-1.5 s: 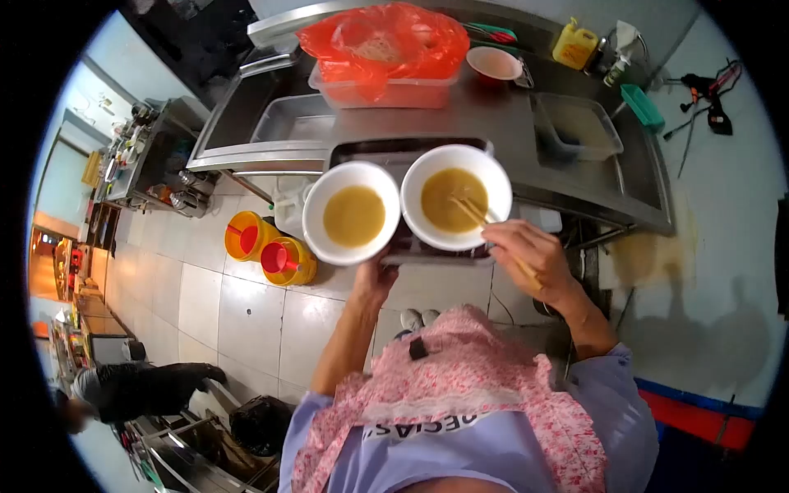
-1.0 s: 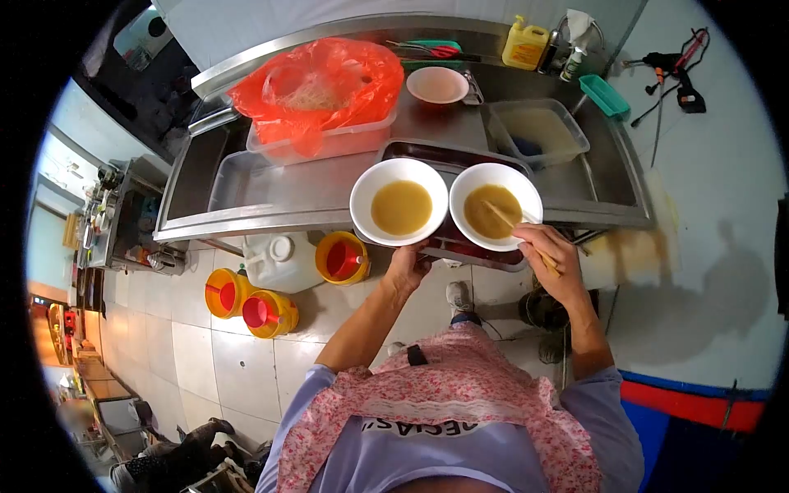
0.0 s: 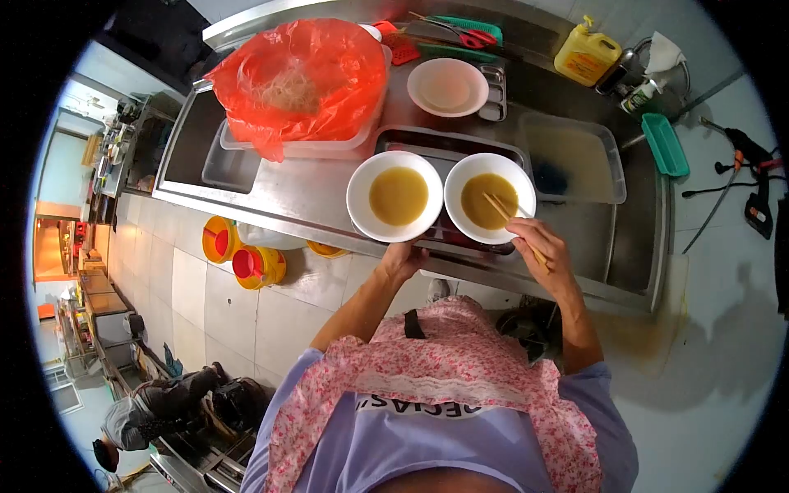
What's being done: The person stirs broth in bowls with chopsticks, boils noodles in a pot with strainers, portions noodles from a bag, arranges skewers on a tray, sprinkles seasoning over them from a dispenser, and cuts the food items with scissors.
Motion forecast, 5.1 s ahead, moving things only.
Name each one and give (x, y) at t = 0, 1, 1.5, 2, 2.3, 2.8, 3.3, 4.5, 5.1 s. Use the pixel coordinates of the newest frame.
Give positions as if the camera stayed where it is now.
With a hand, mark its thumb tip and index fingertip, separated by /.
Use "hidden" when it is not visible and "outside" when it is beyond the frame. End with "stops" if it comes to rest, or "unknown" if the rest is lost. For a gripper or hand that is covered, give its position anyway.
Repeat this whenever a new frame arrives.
pair of wooden chopsticks: (517, 230) (501, 245) (500, 244) (402, 236) (395, 234) (378, 238) (381, 239) hidden (278, 370)
left hand: (419, 223)/(421, 222) (378, 242)/(384, 245) (367, 221)/(366, 217) (340, 248)/(342, 239) (303, 324)/(307, 319) (306, 376)/(308, 372) (313, 405)/(314, 402) (382, 466)/(382, 463) outside
right hand: (516, 240)/(512, 227) (504, 260)/(500, 250) (503, 257)/(501, 246) (407, 252)/(402, 244) (396, 243)/(390, 236) (377, 242)/(373, 235) (377, 242)/(369, 230) (388, 264)/(397, 244) (280, 364)/(279, 364)

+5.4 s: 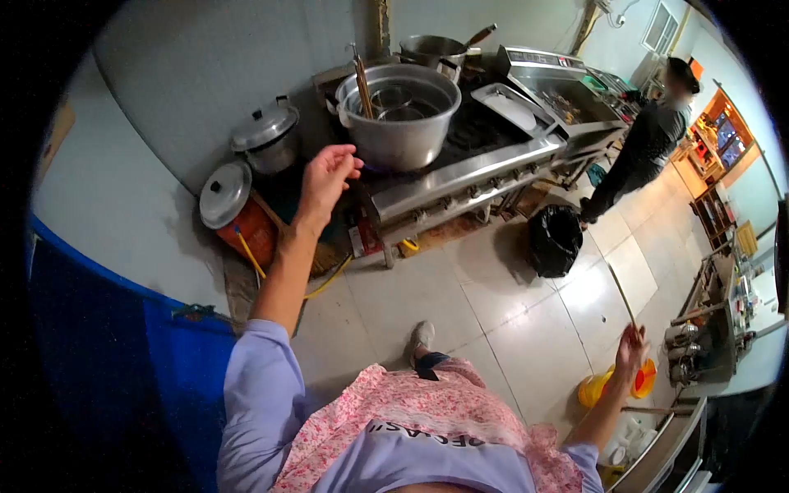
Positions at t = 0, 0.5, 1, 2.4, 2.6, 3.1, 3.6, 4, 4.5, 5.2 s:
pair of wooden chopsticks: (625, 302) (431, 63) (399, 82) (397, 90) (405, 89) (419, 85) (422, 80) (423, 77) (396, 81) (409, 100)
wooden-handled noodle strainer: (385, 101) (385, 101) (389, 81) (383, 82) (383, 83) (381, 78) (388, 86) stops
left hand: (351, 155)/(355, 149) (337, 40)/(333, 53) (384, 48)/(378, 55) (370, 57)/(366, 57) (369, 57)/(364, 58) (353, 65)/(360, 59) (365, 73)/(367, 73) (373, 80)/(372, 79) (349, 52)/(352, 55) (388, 66)/(381, 45)
right hand: (647, 335)/(640, 329) (460, 46)/(452, 52) (402, 65)/(399, 74) (397, 78)/(396, 85) (407, 74)/(405, 86) (440, 70)/(431, 78) (450, 67)/(440, 74) (453, 62)/(442, 70) (398, 70)/(397, 75) (415, 100)/(410, 100)

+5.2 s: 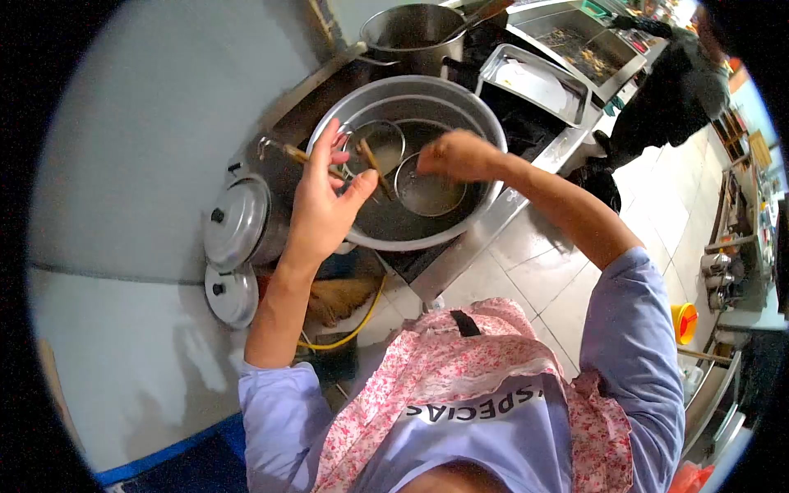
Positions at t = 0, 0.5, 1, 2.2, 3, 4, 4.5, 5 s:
pair of wooden chopsticks: (417, 169) (454, 176) (509, 188) (629, 481) outside outside outside outside
left hand: (374, 176)/(338, 122) (344, 169)/(313, 134) (527, 226)/(511, 179) (703, 395)/(705, 396) (690, 484)/(690, 488) (685, 490)/(687, 492) unknown
right hand: (427, 170)/(419, 167) (419, 171)/(420, 171) (509, 209)/(512, 204) (642, 451)/(644, 450) outside outside outside outside

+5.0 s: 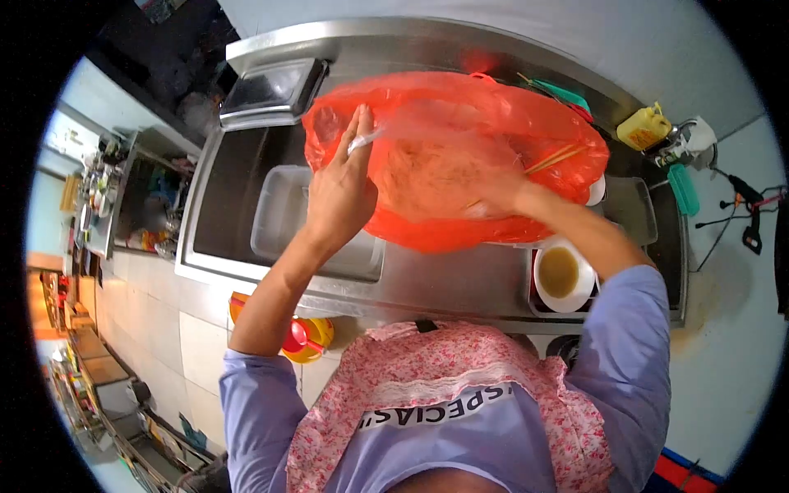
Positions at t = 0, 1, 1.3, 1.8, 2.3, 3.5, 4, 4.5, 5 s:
pair of wooden chopsticks: (551, 160) (564, 133) (575, 101) hidden hidden hidden (596, 185) hidden hidden
red plastic bag: (450, 160) (471, 165) (469, 160) (474, 155) (478, 159) (483, 161) (467, 155) (475, 164) (498, 165)
bunch of thin rice noodles: hidden (488, 168) (514, 121) (554, 62) (459, 118) (457, 82) (476, 32) (508, 33) (498, 40)
left hand: (357, 174)/(366, 109) (392, 149)/(395, 117) (431, 145)/(431, 132) (447, 110)/(439, 97) (475, 114)/(479, 113) (479, 90)/(487, 83) outside outside outside
right hand: (473, 204)/(456, 190) (508, 144)/(491, 139) (528, 89)/(516, 73) (578, 3)/outside (534, 136)/(514, 100) (531, 139)/(511, 104) (521, 161)/(509, 144) (489, 143)/(478, 123) (513, 138)/(493, 102)

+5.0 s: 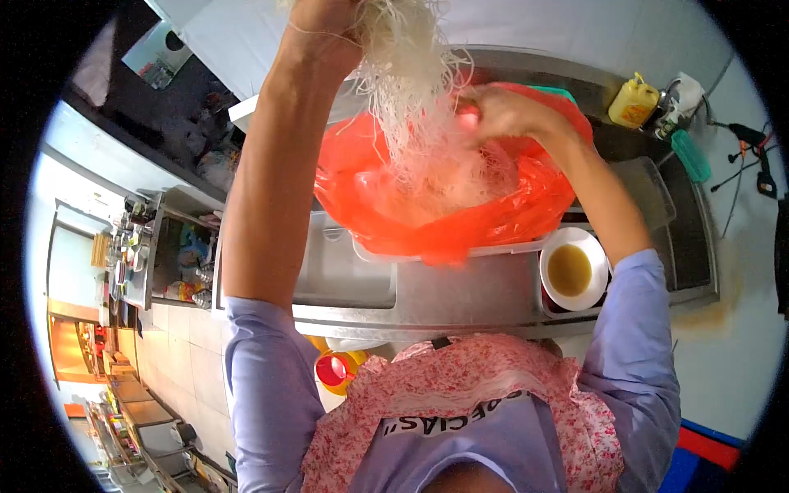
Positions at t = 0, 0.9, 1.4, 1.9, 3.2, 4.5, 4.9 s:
pair of wooden chopsticks: hidden hidden hidden hidden (526, 56) (525, 114) (496, 97)
bunch of thin rice noodles: (404, 68) (422, 162) (375, 125) (350, 52) (405, 61) (374, 0) (391, 54)
left hand: outside (436, 155)/(438, 142) (369, 86)/(394, 86) outside (389, 38)/(411, 28) outside (399, 50)/(397, 34)
right hand: (461, 148)/(442, 120) (475, 160)/(471, 147) (464, 177)/(461, 166) (467, 178)/(461, 166) (422, 6)/(431, 9) (466, 82)/(453, 63) (465, 105)/(469, 91)

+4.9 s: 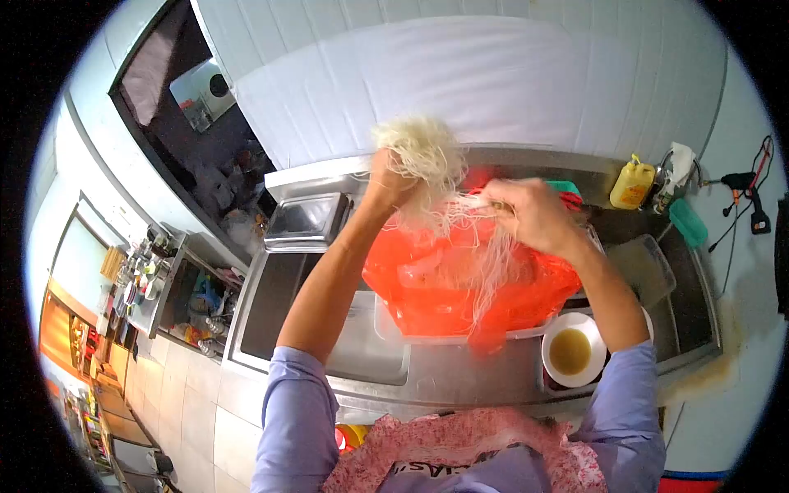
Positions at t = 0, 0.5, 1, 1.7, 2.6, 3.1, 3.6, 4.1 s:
pair of wooden chopsticks: (505, 208) (495, 202) (508, 219) (526, 244) (474, 412) hidden hidden hidden
red plastic bag: (471, 274) (471, 274) (471, 274) (441, 279) (426, 332) hidden hidden hidden
bunch of thin rice noodles: (427, 166) (472, 256) (438, 235) hidden hidden hidden hidden hidden
left hand: (432, 161)/(431, 145) (475, 243)/(477, 218) (448, 228)/(446, 212) (435, 285)/(431, 278) outside outside outside outside
right hand: (482, 215)/(485, 204) (469, 210)/(468, 212) (505, 221)/(490, 215) (473, 267)/(452, 263) (472, 434)/(474, 426) (366, 477)/(362, 474) (283, 483)/(281, 479) (231, 489)/(234, 488)

